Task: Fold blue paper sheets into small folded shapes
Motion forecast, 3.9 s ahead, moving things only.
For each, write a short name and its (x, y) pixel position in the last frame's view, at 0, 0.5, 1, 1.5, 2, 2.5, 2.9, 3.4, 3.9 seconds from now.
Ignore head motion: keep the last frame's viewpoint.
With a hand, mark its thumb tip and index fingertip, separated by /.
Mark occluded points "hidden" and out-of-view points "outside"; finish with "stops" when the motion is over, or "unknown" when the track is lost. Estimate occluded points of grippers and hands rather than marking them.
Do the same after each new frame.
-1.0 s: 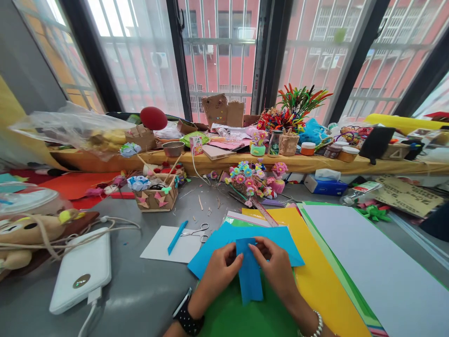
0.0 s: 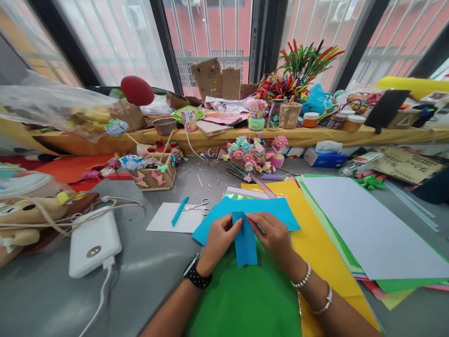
small folded blue paper: (245, 241) (242, 239) (245, 242) (245, 244) (246, 245) (245, 244) (241, 246) (243, 245) (241, 250)
left hand: (243, 221)/(233, 232) (243, 218)/(233, 229) (243, 217)/(230, 229) (243, 219)/(233, 228) (246, 222)/(237, 231) (248, 226)/(248, 224) (246, 223)/(243, 211) (248, 226)/(244, 215) (250, 232)/(246, 217)
right hand: (251, 223)/(243, 218) (252, 224)/(242, 217) (251, 223)/(244, 222) (250, 226)/(243, 225) (248, 218)/(247, 220) (248, 218)/(251, 223) (246, 220)/(249, 227) (248, 219)/(251, 226) (244, 224)/(248, 229)

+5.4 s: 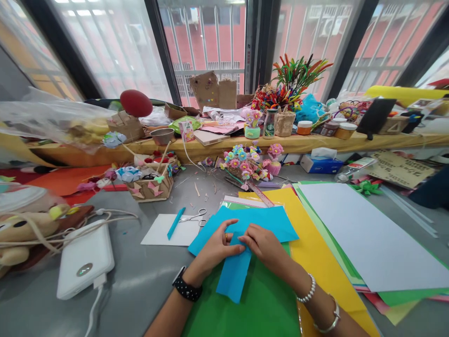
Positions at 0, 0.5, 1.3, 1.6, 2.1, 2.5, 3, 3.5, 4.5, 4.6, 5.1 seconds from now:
small folded blue paper: (236, 268) (236, 263) (230, 254) (238, 214) (228, 223) (236, 219) (235, 219) (242, 218) (239, 219) stops
left hand: (249, 246)/(241, 221) (247, 241)/(237, 219) (243, 243)/(237, 220) (231, 223)/(228, 215) (240, 233)/(234, 244) (235, 226)/(230, 236) (237, 228)/(227, 238) (238, 231)/(232, 222) (244, 240)/(234, 222) stops
right hand: (240, 235)/(248, 248) (241, 236)/(247, 248) (242, 233)/(247, 241) (253, 218)/(258, 223) (243, 230)/(250, 238) (238, 235)/(244, 251) (244, 240)/(234, 236) (243, 240)/(237, 239) (242, 233)/(241, 238) stops

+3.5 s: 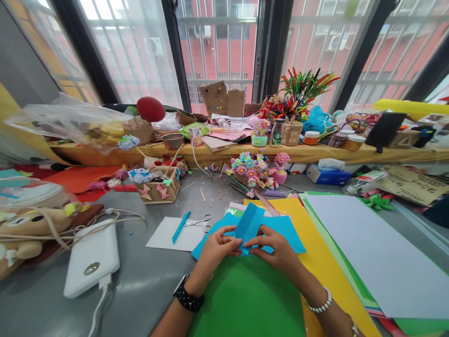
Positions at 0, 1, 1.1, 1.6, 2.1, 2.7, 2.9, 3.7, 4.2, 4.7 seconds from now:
small folded blue paper: (248, 227) (245, 227) (245, 228) (243, 227) (243, 227) (245, 226) (243, 227) (240, 227) (239, 229) (247, 225)
left hand: (245, 240)/(238, 230) (250, 249)/(239, 230) (250, 250)/(239, 230) (250, 248)/(240, 230) (250, 248)/(239, 230) (251, 251)/(239, 229) (251, 252)/(239, 229) (251, 248)/(239, 226) (252, 252)/(241, 230) (250, 247)/(238, 230)
right hand: (249, 249)/(243, 247) (248, 242)/(248, 247) (248, 242)/(247, 248) (248, 240)/(248, 246) (248, 240)/(248, 246) (250, 239)/(249, 244) (250, 239)/(248, 244) (249, 241)/(248, 233) (247, 242)/(254, 252) (249, 240)/(257, 248)

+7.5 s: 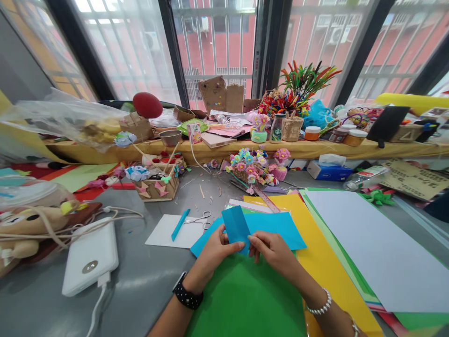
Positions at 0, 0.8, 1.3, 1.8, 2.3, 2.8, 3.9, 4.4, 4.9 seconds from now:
small folded blue paper: (237, 228) (244, 250) (248, 258) (244, 259) (243, 259) (243, 260) (248, 277) (248, 277) (247, 271)
left hand: (248, 244)/(239, 233) (246, 235)/(241, 236) (246, 238)/(237, 249) (242, 232)/(226, 245) (242, 234)/(227, 245) (243, 235)/(230, 246) (254, 253)/(237, 258) (253, 252)/(237, 257) (252, 248)/(237, 254)
right hand: (247, 238)/(251, 255) (248, 239)/(252, 245) (252, 236)/(250, 233) (252, 244)/(243, 236) (252, 245)/(240, 238) (249, 236)/(251, 246) (250, 239)/(255, 252) (248, 241)/(255, 255) (249, 242)/(260, 256)

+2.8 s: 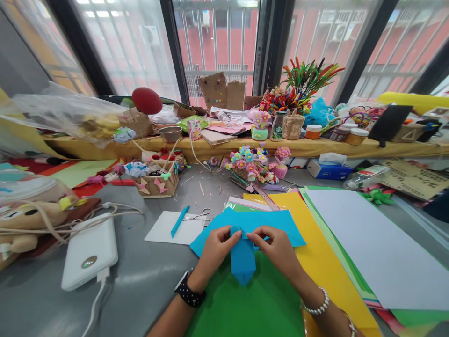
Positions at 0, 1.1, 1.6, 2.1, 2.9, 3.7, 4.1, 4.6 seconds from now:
small folded blue paper: (243, 256) (247, 274) (247, 274) (246, 267) (247, 267) (243, 222) (239, 224) (238, 219)
left hand: (243, 232)/(230, 243) (254, 250)/(236, 255) (252, 249)/(237, 254) (251, 245)/(236, 251) (251, 241)/(238, 250) (244, 230)/(244, 238) (248, 233)/(244, 245) (242, 228)/(235, 237)
right hand: (248, 233)/(251, 243) (249, 236)/(255, 249) (247, 238)/(254, 252) (248, 239)/(259, 253) (250, 238)/(257, 247) (250, 229)/(258, 237) (249, 231)/(255, 245) (250, 230)/(251, 248)

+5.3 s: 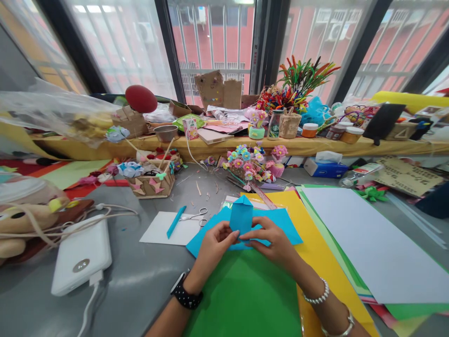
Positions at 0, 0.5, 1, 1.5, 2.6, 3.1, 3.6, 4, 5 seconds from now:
left hand: (241, 232)/(234, 231) (242, 234)/(235, 231) (246, 242)/(237, 228) (246, 239)/(238, 230) (247, 239)/(234, 233) (248, 240)/(237, 233) (246, 237)/(239, 236) (246, 237)/(237, 242) (243, 235)/(241, 238)
right hand: (247, 241)/(239, 240) (246, 234)/(246, 237) (245, 237)/(246, 240) (243, 235)/(247, 234) (244, 233)/(250, 245) (243, 233)/(250, 245) (247, 228)/(246, 244) (245, 233)/(249, 246) (243, 234)/(246, 241)

